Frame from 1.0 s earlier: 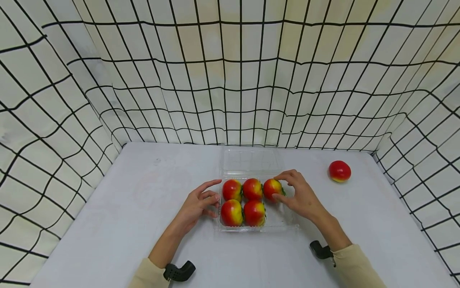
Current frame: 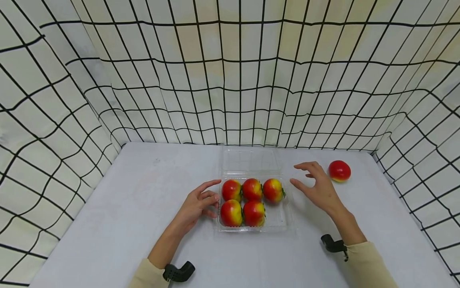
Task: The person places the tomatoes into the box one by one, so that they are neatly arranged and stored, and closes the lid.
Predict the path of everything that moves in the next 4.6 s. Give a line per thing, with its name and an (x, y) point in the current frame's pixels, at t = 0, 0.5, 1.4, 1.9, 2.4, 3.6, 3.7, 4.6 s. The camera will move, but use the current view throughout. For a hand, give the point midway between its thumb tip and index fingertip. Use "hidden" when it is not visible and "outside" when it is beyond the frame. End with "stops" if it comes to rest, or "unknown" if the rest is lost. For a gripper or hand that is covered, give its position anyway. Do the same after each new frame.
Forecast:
red and yellow tomato: (339, 171) (339, 171) (339, 171) (339, 171) (339, 170) (340, 171) (340, 171) (329, 173)
right hand: (284, 174) (297, 169) (315, 164) (323, 164) (326, 167) (329, 172) (329, 172) (321, 171)

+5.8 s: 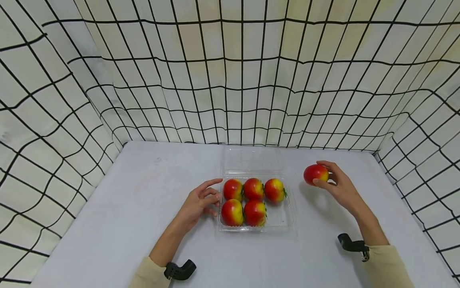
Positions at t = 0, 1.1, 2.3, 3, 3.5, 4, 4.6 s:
red and yellow tomato: (316, 175) (306, 179) (298, 184) (291, 191) (286, 200) (283, 205) (279, 208)
right hand: (305, 171) (296, 174) (286, 182) (282, 188) (278, 195) (275, 200) (271, 204)

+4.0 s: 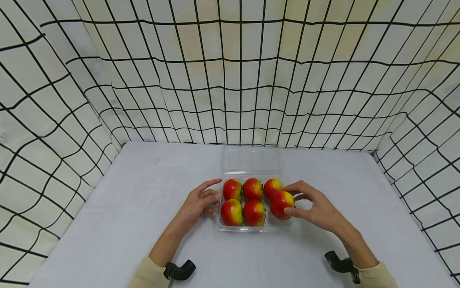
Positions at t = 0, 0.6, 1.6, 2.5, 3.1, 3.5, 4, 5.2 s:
red and yellow tomato: (282, 205) (278, 208) (276, 212) stops
left hand: (212, 187) (212, 187) (212, 187) (212, 187) (212, 179) (212, 175) stops
right hand: (273, 200) (270, 204) (266, 209) (273, 198) (280, 180) (279, 174) stops

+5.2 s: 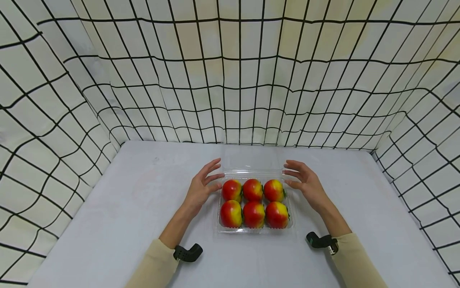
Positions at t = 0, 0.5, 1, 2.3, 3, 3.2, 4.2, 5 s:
clear plastic clamshell box: (253, 194) (253, 193) (254, 192) (255, 188) (255, 189) (255, 189) (253, 186) (252, 181)
left hand: (213, 172) (211, 169) (211, 167) (213, 154) (213, 142) (212, 139) (209, 160) (210, 181)
right hand: (276, 171) (280, 168) (281, 161) (289, 147) (291, 147) (292, 148) (289, 169) (285, 177)

